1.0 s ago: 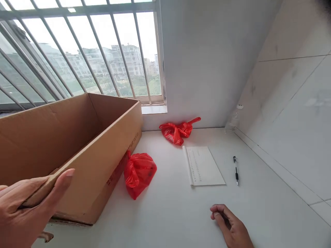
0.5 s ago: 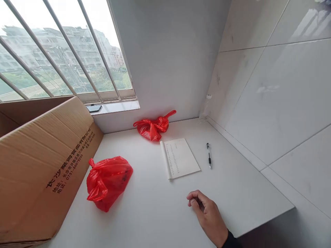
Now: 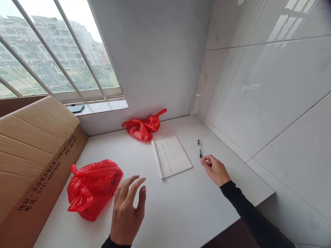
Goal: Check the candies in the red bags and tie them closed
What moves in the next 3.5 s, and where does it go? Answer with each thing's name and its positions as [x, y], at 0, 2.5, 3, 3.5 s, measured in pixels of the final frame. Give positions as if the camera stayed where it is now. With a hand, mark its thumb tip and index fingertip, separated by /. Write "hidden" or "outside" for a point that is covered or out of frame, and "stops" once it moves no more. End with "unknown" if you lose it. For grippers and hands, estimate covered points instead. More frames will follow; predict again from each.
red plastic candy bag: [95, 188] [165, 239] [169, 237] [167, 246]
right hand: [201, 160]/[203, 165] [176, 192]/[178, 200] [181, 192]/[178, 192] [186, 190]/[179, 202]

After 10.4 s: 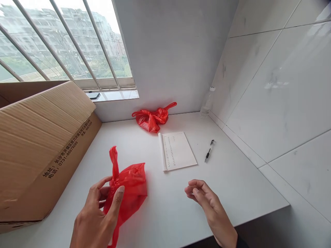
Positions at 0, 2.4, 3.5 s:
red plastic candy bag: [127, 193] [99, 195] [99, 195]
red plastic candy bag: [147, 121] [132, 215] [149, 219]
left hand: [122, 187]/[112, 180] [151, 230]/[145, 206] [145, 220]/[146, 206]
right hand: [197, 189]/[188, 187] outside/[149, 227] [184, 201]/[179, 186]

